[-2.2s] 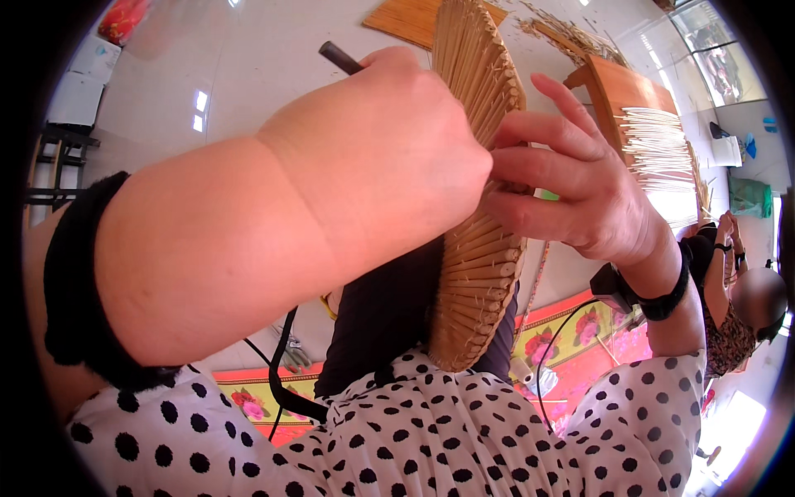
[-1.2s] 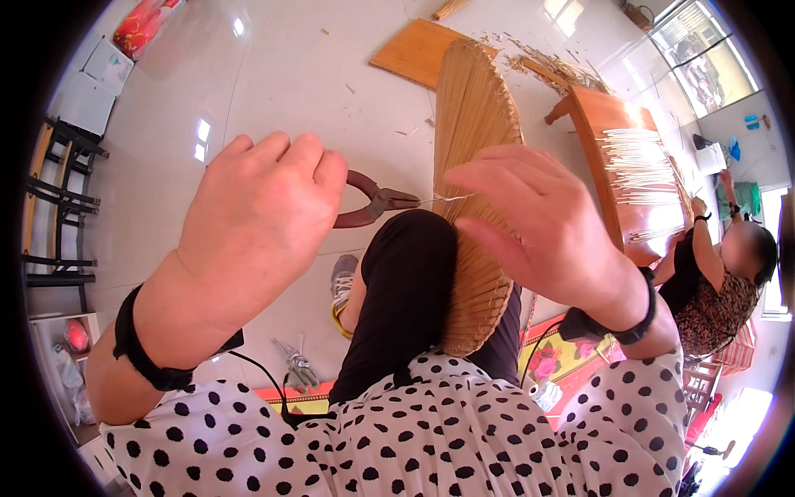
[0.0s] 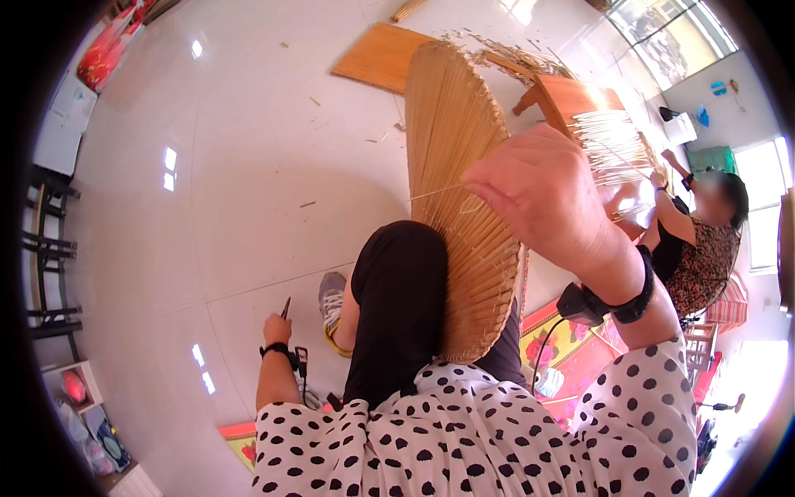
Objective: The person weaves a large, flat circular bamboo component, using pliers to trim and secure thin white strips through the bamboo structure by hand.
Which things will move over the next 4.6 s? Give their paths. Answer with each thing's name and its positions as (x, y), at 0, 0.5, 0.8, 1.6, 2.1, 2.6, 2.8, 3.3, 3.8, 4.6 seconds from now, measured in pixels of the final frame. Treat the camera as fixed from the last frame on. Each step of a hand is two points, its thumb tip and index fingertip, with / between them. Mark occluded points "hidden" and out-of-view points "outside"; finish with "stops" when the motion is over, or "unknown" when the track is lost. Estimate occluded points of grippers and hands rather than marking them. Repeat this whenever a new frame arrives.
needle with thin white thread: (441, 190) (420, 183) (416, 191) (434, 193) (434, 193) (440, 196) (439, 195) (441, 191) (445, 191) (445, 182)
left hand: (292, 320)/(280, 323) (283, 271)/(273, 266) (406, 219)/(410, 190) (430, 197)/(442, 191) (445, 198)/(447, 189) (451, 199)/(455, 186) (454, 200)/(456, 188) (455, 198)/(458, 188) (461, 196)/(465, 186) (455, 184)/(465, 181)
right hand: (490, 184)/(482, 179) (464, 178)/(464, 174) (463, 189)/(466, 185) (473, 205)/(468, 182) (478, 204)/(481, 179) (493, 198)/(493, 186) (493, 197)/(496, 186) (504, 184)/(505, 169) (500, 193)/(498, 183) (510, 186)/(512, 162)

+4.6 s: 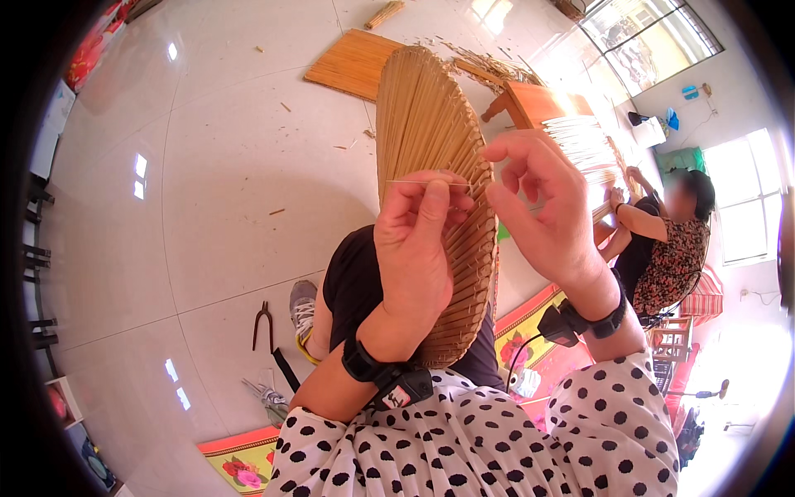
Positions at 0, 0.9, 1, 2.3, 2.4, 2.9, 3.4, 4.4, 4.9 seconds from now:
needle with thin white thread: (425, 183) (408, 179) (407, 180) (408, 183) (409, 181) (409, 183) (426, 183) (433, 173) (456, 184)
left hand: (434, 184)/(444, 182) (417, 180)/(426, 182) (417, 182)/(426, 185) (411, 180)/(421, 184) (412, 181)/(420, 184) (418, 185)/(422, 185) (430, 183)/(437, 182) (449, 176)/(448, 178) (464, 208)/(463, 198)
right hand: (487, 186)/(490, 163) (457, 169)/(464, 165) (455, 169)/(462, 165) (457, 195)/(451, 177) (459, 194)/(453, 175) (462, 186)/(460, 173) (484, 183)/(483, 174) (490, 176)/(490, 168) (481, 205)/(484, 199)

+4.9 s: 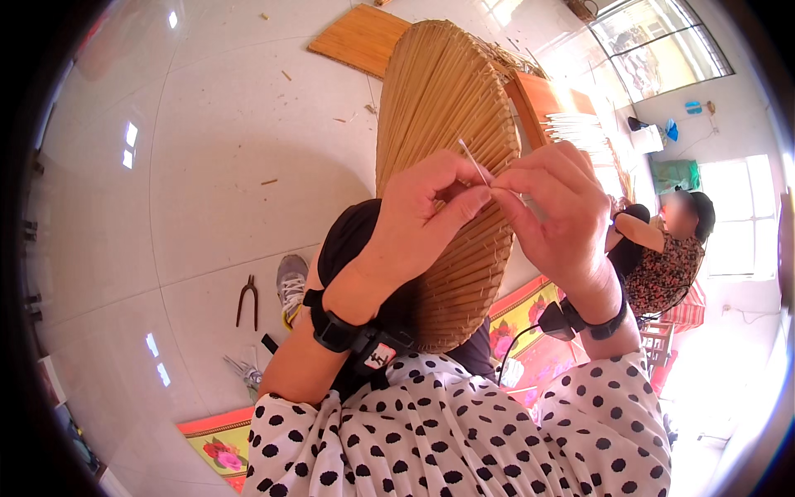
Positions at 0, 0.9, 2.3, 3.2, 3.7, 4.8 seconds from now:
round woven bamboo disc: (450, 184) (453, 176) (414, 146) (405, 148) (409, 155) (451, 190)
needle with thin white thread: (476, 165) (418, 165) hidden hidden hidden (421, 200)
left hand: (481, 191)/(481, 181) (448, 159)/(449, 163) (301, 234)/(280, 239) (316, 230)/(307, 225) (315, 234)/(314, 226) (443, 191)/(446, 181)
right hand: (501, 189)/(506, 183) (485, 218)/(503, 152) (452, 334)/(464, 194) (438, 342)/(452, 217) (435, 345)/(449, 227) (468, 200)/(462, 178)

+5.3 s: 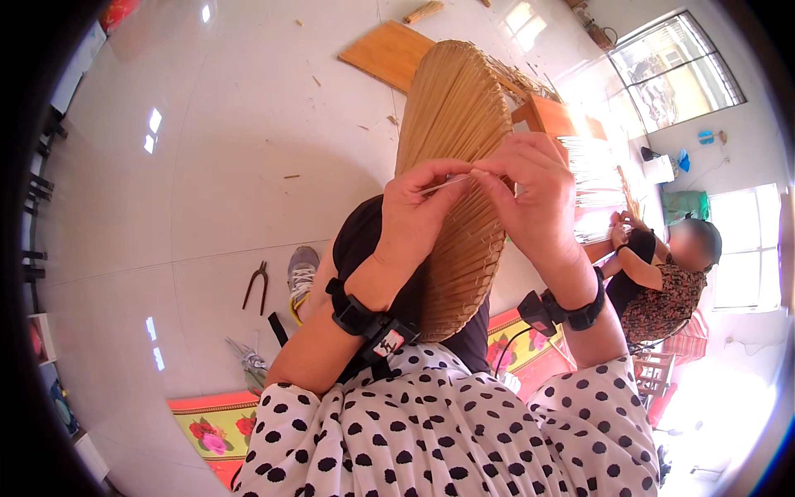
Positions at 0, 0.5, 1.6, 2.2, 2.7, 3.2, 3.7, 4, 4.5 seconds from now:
needle with thin white thread: (447, 183) (473, 177) (447, 162) (435, 169) (431, 171) (494, 221) (519, 251) (507, 230) (514, 241)
left hand: (462, 179)/(467, 168) (480, 189)/(481, 171) (444, 179)/(451, 168) (434, 178)/(437, 166) (432, 177)/(440, 179) (491, 225)/(495, 228) (513, 254)/(519, 256) (504, 238)/(512, 241) (505, 243)/(512, 245)
right hand: (483, 175)/(484, 168) (497, 173)/(496, 162) (475, 167)/(476, 164) (507, 228)/(515, 224) (461, 287)/(458, 273) (487, 309)/(487, 307) (492, 328)/(496, 324) (511, 298)/(518, 291) (514, 274)/(520, 268)

